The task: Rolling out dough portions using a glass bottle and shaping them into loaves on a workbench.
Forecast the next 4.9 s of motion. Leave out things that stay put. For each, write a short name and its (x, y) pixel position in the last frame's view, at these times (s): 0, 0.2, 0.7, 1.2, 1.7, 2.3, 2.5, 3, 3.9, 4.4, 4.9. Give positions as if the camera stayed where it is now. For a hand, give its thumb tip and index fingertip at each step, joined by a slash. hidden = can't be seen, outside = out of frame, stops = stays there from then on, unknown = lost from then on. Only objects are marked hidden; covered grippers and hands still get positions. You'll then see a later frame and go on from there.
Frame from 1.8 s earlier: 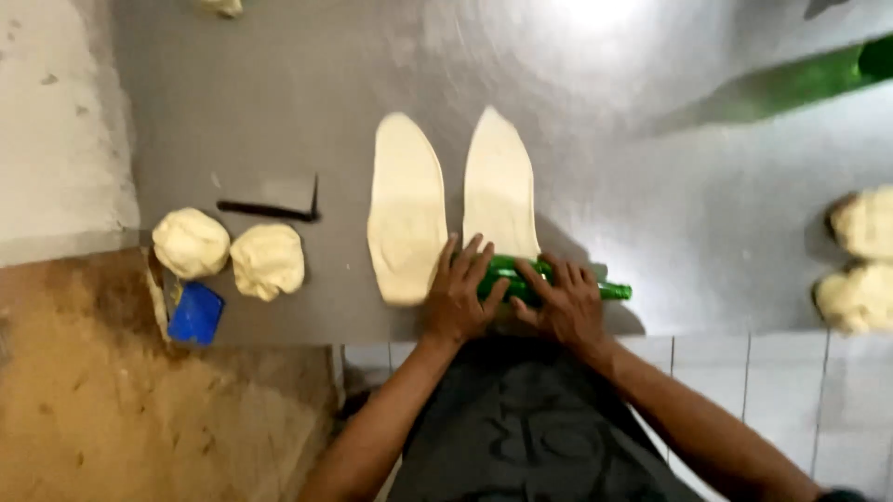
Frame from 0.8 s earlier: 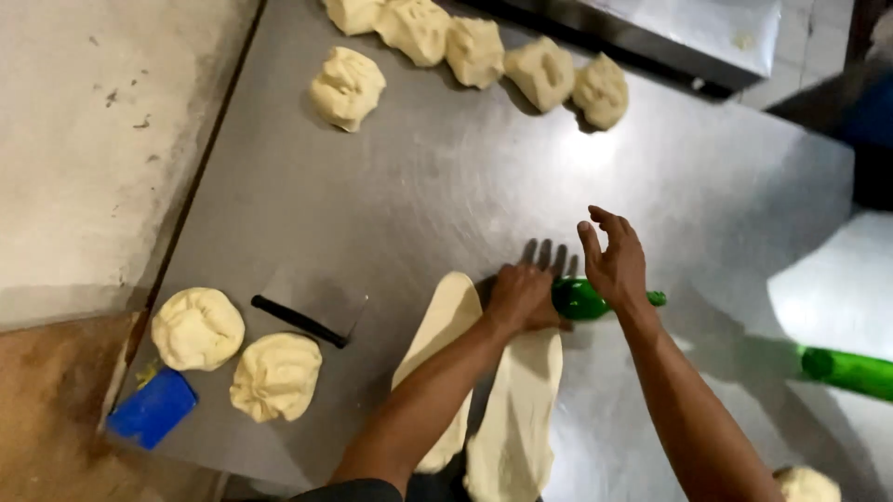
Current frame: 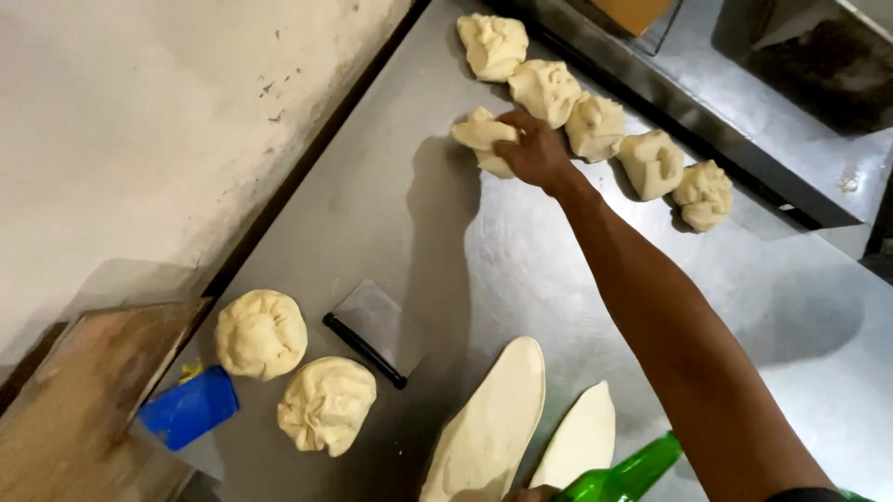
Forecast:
green glass bottle: (611, 482) outside outside outside outside outside outside outside outside (735, 464) outside
pale dough portion: (487, 141) (615, 269) outside outside outside outside outside outside outside outside outside
pale dough portion: (703, 195) (703, 195) (703, 195) hidden hidden hidden hidden hidden hidden (708, 212) (789, 336)
left hand: (519, 415)/(491, 380) outside outside outside outside (759, 490)/(723, 465) (758, 486)/(713, 473) outside outside outside/(706, 442) outside
right hand: (499, 147)/(493, 122) (664, 277)/(616, 229) outside outside outside (769, 490)/(750, 478) (769, 500)/(750, 495) outside (752, 494)/(742, 490) (698, 252)/(715, 196) (854, 360)/(811, 322)

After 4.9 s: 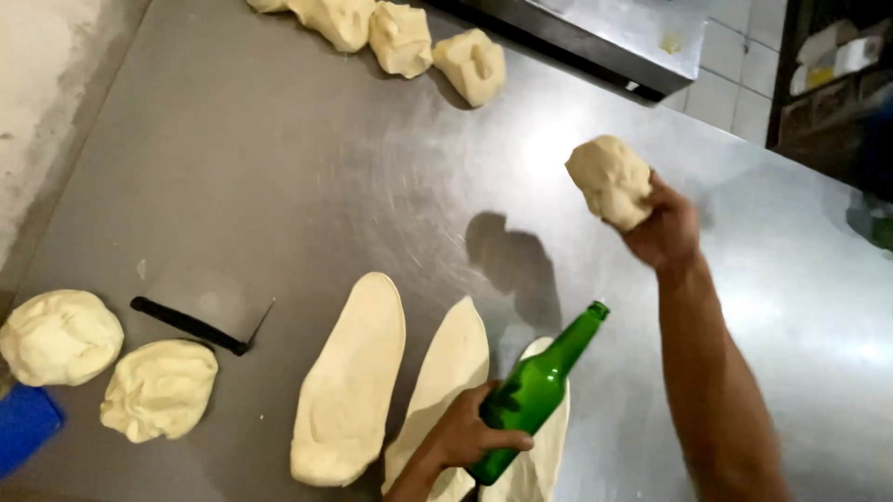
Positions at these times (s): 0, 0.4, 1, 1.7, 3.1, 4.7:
green glass bottle: (530, 395) outside outside outside outside (292, 172)
pale dough portion: (610, 181) outside outside outside outside (604, 495)
left hand: (528, 444)/(520, 397) outside outside (659, 462)/(631, 440) outside (336, 184)/(273, 171)
right hand: (655, 181)/(622, 160) outside outside (659, 456)/(656, 449) outside unknown

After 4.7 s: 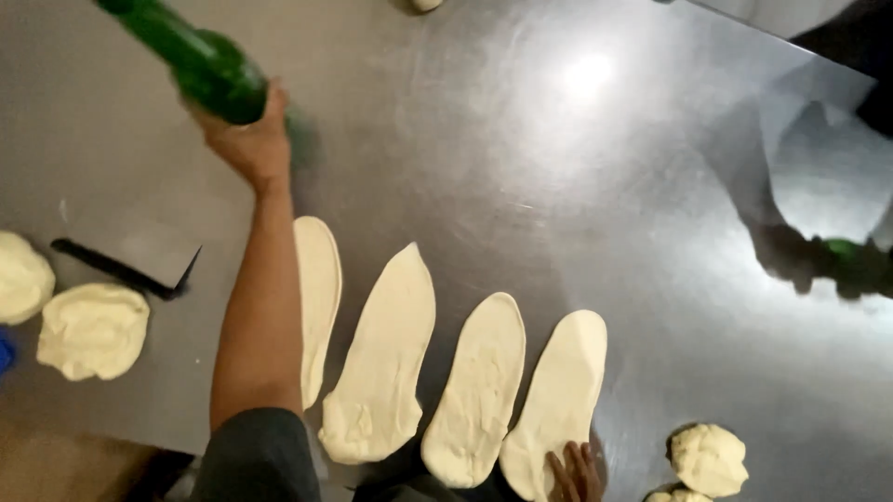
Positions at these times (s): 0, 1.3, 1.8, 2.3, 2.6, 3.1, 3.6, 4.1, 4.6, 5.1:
green glass bottle: (202, 63) (218, 122) stops
pale dough portion: (558, 404) (563, 399) (574, 408) (569, 399) (584, 372) (587, 356) (576, 343) (572, 347) (588, 341) (714, 7)
left hand: (284, 90)/(210, 74) (568, 487)/(554, 465) outside/(567, 454) (581, 465)/(568, 414) (600, 364)/(595, 335) (612, 328)/(599, 311) (578, 307)/(578, 293) (560, 344)/(568, 295) (493, 399)/(496, 382) (455, 418)/(448, 404)

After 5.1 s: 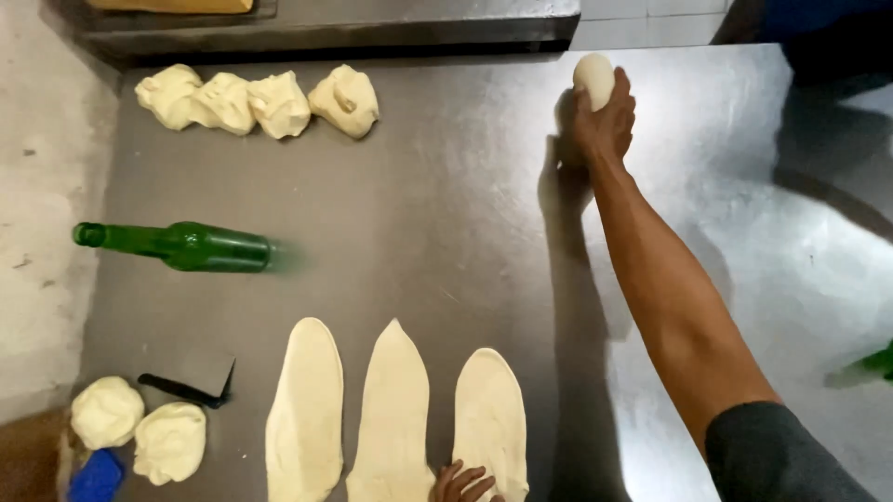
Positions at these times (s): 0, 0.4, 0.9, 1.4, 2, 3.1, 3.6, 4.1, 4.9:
pale dough portion: (490, 425) (490, 425) (485, 453) (477, 461) (479, 440) (493, 412) (476, 392) (484, 367) (509, 187)
pale dough portion: (594, 81) (589, 193) stops
left hand: (499, 493)/(490, 479) outside/(481, 479) outside/(463, 488) outside (487, 478)/(472, 431) (491, 403)/(484, 376) (440, 376)/(454, 349) outside outside
right hand: (583, 83)/(620, 61) (530, 262)/(557, 220) outside outside/(483, 499) (497, 463)/(501, 434) (505, 397)/(502, 374) (496, 378)/(489, 355) (472, 360)/(463, 325) (447, 316)/(475, 273)

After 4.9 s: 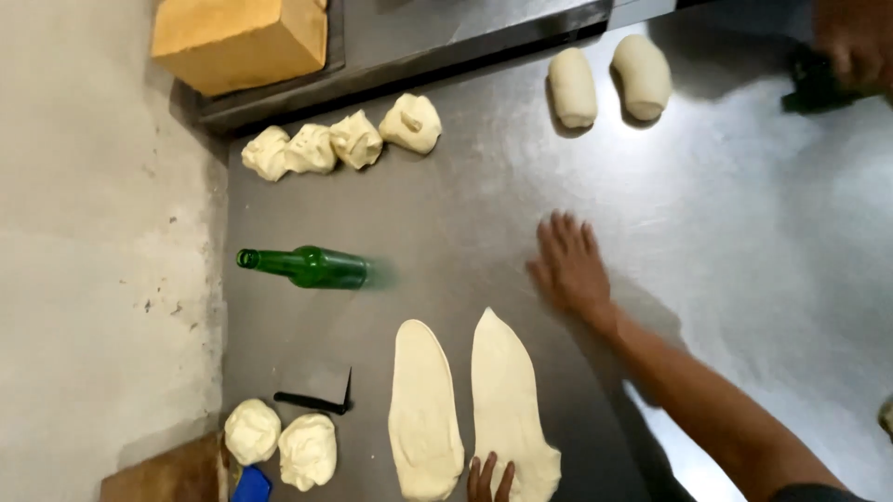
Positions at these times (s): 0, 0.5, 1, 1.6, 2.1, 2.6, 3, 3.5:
pale dough portion: (511, 407) (514, 394) (503, 411) (522, 406) (516, 395) (492, 370) (482, 351) (482, 321)
right hand: (532, 261)/(546, 218) (543, 458)/(531, 441) (521, 454)/(520, 437) (551, 440)/(553, 410) (552, 421)/(548, 395) (541, 373)/(534, 355) (544, 327)/(532, 314) (530, 295)/(516, 289)

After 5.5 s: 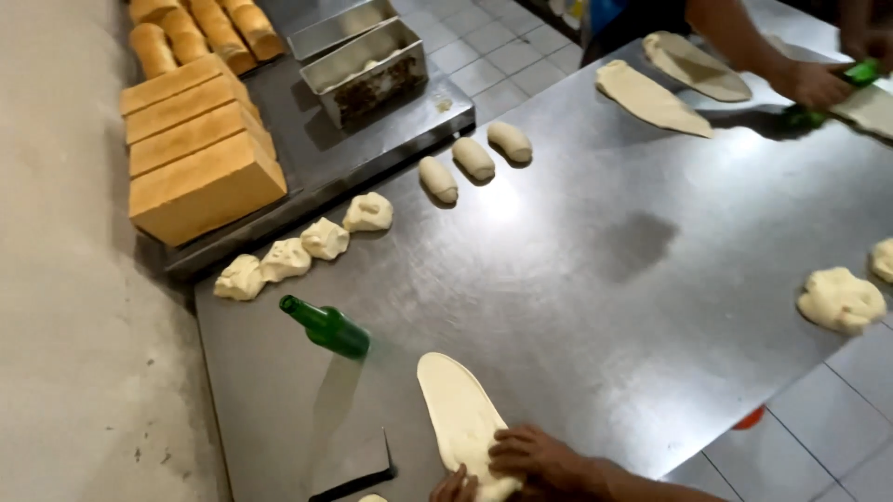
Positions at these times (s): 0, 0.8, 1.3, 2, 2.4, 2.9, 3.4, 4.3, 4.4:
green glass bottle: (329, 329) (329, 329) (329, 329) (329, 329) (329, 329) (329, 329) (329, 329) (329, 343) (341, 358)
pale dough portion: (467, 425) (460, 408) (436, 392) (429, 384) (419, 356) (402, 363) (415, 330) (537, 175) (537, 175)
left hand: (464, 493)/(452, 480) (491, 438)/(481, 439) (449, 410)/(432, 390) (415, 373)/(417, 362) (413, 352)/(415, 345) (383, 362)/(386, 349) (386, 362)/(362, 351) (354, 325)/(321, 330) (364, 338)/(336, 338)
right hand: (515, 486)/(487, 468) (490, 440)/(490, 433) (466, 395)/(459, 375) (440, 358)/(437, 351) (427, 338)/(422, 333) (408, 339)/(400, 328) (408, 335)/(399, 321) (433, 249)/(423, 210) (402, 250)/(382, 213)

